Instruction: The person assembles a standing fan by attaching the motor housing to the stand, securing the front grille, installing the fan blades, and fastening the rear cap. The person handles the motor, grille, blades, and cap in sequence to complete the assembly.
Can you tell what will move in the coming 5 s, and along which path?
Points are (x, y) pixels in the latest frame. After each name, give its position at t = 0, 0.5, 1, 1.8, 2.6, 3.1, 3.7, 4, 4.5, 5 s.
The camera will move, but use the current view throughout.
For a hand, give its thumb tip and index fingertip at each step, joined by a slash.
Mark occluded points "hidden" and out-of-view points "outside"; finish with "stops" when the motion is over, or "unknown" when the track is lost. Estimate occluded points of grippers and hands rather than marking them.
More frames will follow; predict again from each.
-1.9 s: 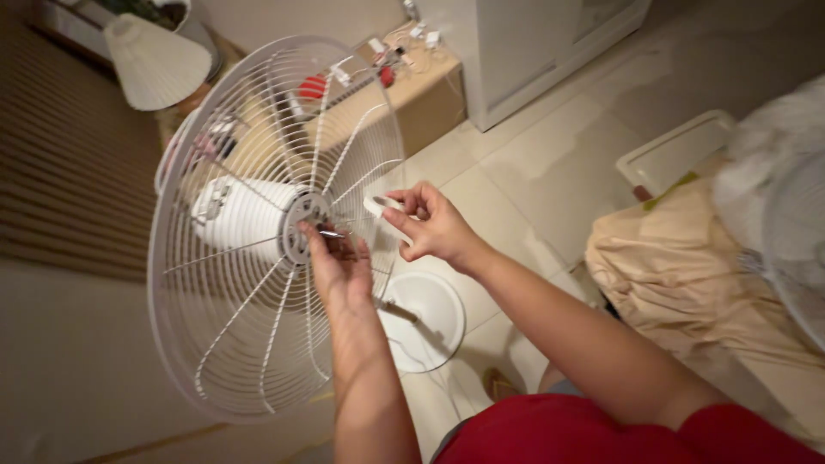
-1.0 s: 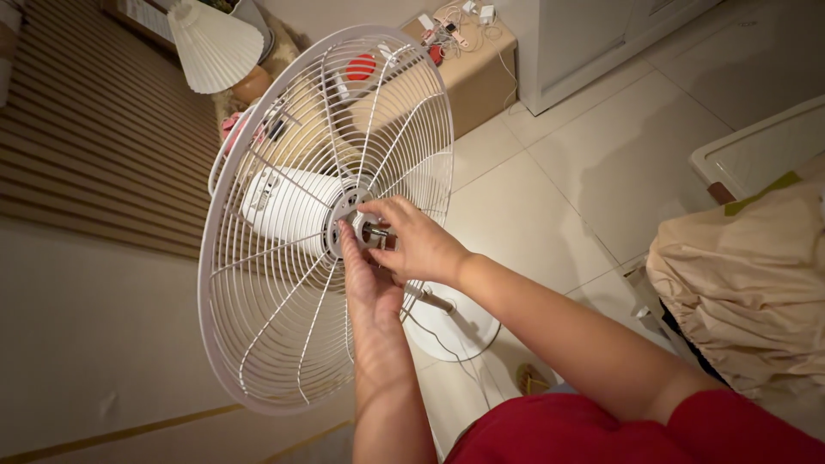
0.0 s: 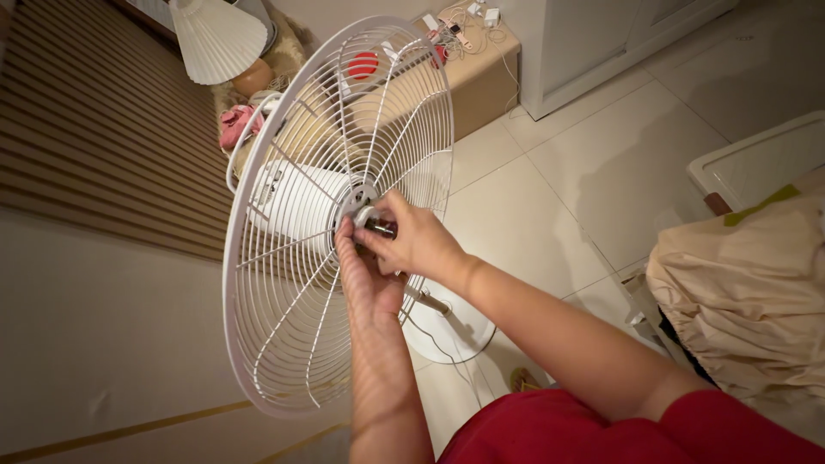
white plastic locking ring nut: (366, 218) (363, 213) (363, 214) (361, 213) (361, 214) (373, 227) (381, 231) (379, 234) (376, 235) (374, 240)
white wire rear fan grille: (342, 215) (344, 216) (346, 217) (344, 217) (347, 216) (355, 247) (366, 239) stops
left hand: (341, 222)/(365, 209) (340, 223)/(367, 212) (340, 224)/(361, 210) (338, 222)/(362, 210) (339, 217)/(367, 212) (351, 236)/(371, 228) (368, 242)/(390, 228) (372, 244)/(393, 230) (364, 255)/(400, 228) (370, 279)/(377, 261)
right hand: (359, 238)/(380, 210) (364, 236)/(380, 208) (370, 242)/(380, 207) (360, 233)/(379, 222) (383, 216)/(381, 192) (358, 128)/(291, 95) (369, 126)/(288, 139) (349, 120)/(269, 136) (341, 131)/(253, 149) (334, 130)/(256, 155)

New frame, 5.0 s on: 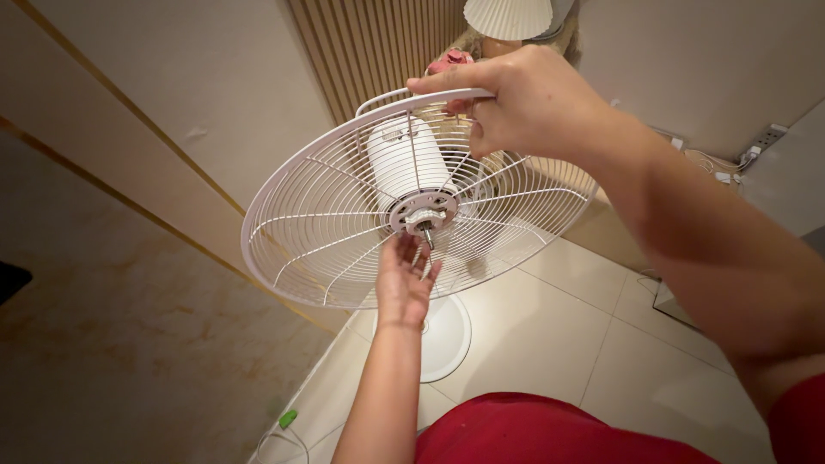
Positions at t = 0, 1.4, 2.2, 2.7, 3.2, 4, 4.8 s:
left hand: (394, 239)/(410, 235) (393, 249)/(413, 238) (390, 243)/(409, 237) (380, 246)/(402, 236) (398, 237)/(421, 231) (431, 215)/(414, 234) (426, 205)/(399, 218)

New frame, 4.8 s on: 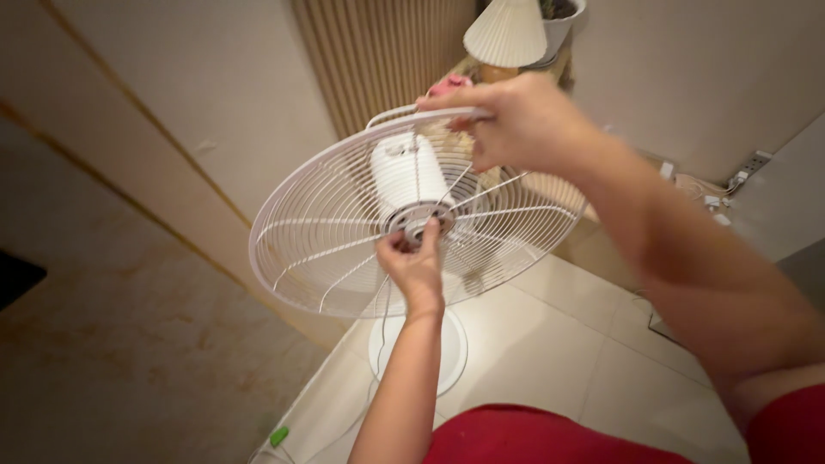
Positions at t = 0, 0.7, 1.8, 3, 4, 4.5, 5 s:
white plastic locking ring nut: (418, 231) (407, 219) (454, 215) (467, 218) (468, 223) (469, 224) (459, 222)
white wire rear fan grille: (418, 217) (409, 202) (441, 202) (461, 209) (466, 212) (465, 216) (451, 216)
left hand: (429, 222)/(401, 234) (424, 211)/(396, 226) (405, 220)/(398, 212) (335, 205)/(345, 193) stops
right hand: (474, 147)/(425, 109) (467, 153)/(424, 93) (493, 246)/(495, 207) (453, 215)/(477, 223) (478, 208)/(484, 224) (481, 219)/(475, 219) (435, 233)/(472, 214)

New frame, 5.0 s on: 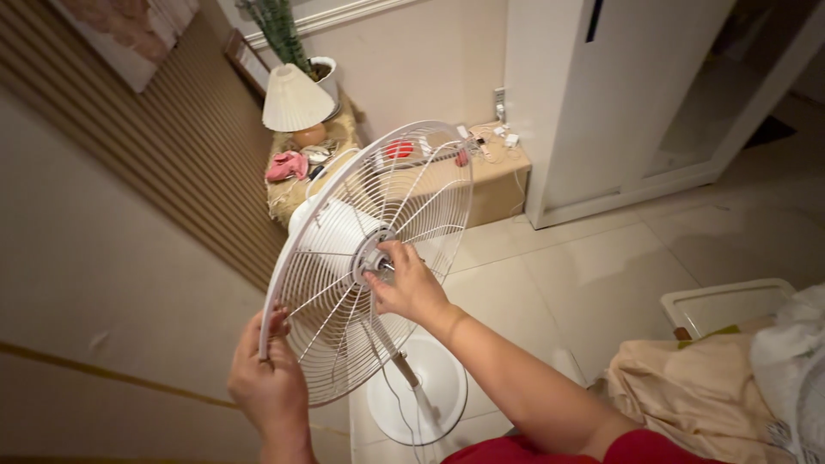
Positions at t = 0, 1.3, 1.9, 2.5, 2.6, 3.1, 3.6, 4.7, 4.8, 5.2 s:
white plastic locking ring nut: (379, 260) (381, 257) (384, 256) (385, 256) (386, 255) (384, 250) (351, 242) stops
white wire rear fan grille: (370, 260) (375, 255) (377, 255) (378, 255) (379, 254) (377, 246) (332, 228) stops
left hand: (275, 325)/(274, 310) (281, 323)/(279, 310) (280, 324)/(276, 311) (282, 326)/(278, 309) (283, 326)/(279, 309) (287, 314)/(281, 305) (335, 334)/(326, 337) outside outside outside
right hand: (368, 282)/(383, 248) (373, 278)/(396, 244) (376, 251)/(396, 254) (378, 246)/(394, 253) (378, 245)/(394, 253) (373, 272)/(395, 242) (407, 287)/(421, 255) outside outside outside

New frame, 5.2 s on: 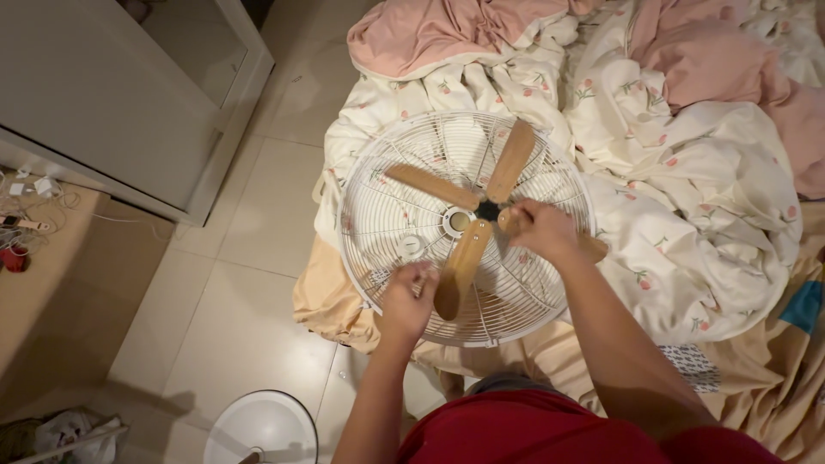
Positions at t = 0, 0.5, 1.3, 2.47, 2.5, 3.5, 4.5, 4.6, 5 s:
wooden four-blade fan rotor: (487, 210) (396, 210) (137, 447) outside outside outside outside outside outside
left hand: (434, 273)/(426, 263) (377, 287)/(382, 277) outside outside outside outside outside outside outside
right hand: (510, 231)/(516, 211) (432, 210)/(430, 201) (181, 411)/(167, 396) outside outside outside outside outside outside

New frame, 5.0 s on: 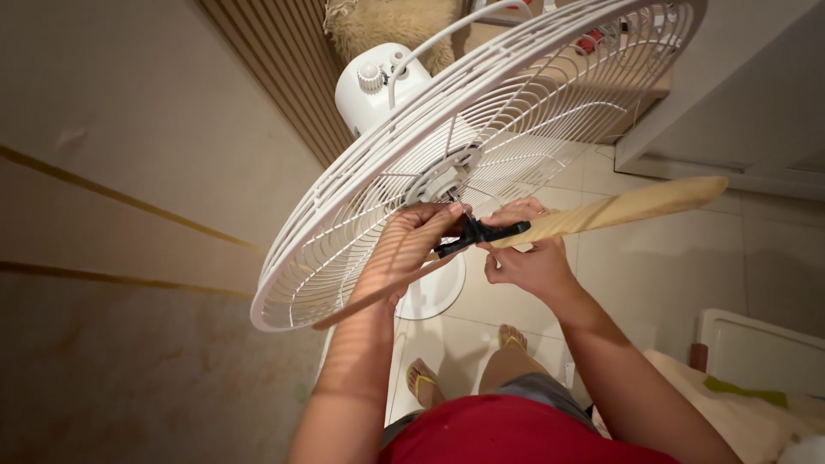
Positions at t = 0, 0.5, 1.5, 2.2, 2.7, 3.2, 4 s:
white wire rear fan grille: (462, 160) (462, 160) (462, 160) (466, 143) (473, 138) (467, 147) (442, 168)
wooden four-blade fan rotor: (472, 232) (471, 231) (476, 208) (472, 209) (474, 203) (468, 203) (461, 202)
left hand: (456, 207)/(464, 219) (452, 207)/(465, 216) (262, 287)/(270, 282) (329, 250)/(370, 138) (340, 237)/(379, 130) (332, 247)/(381, 134) (329, 238)/(356, 132)
right hand: (481, 250)/(488, 225) (487, 247)/(484, 220) (478, 240)/(479, 214) (479, 237)/(478, 206) (480, 234)/(519, 204) (462, 233)/(493, 205) (449, 232)/(485, 199)

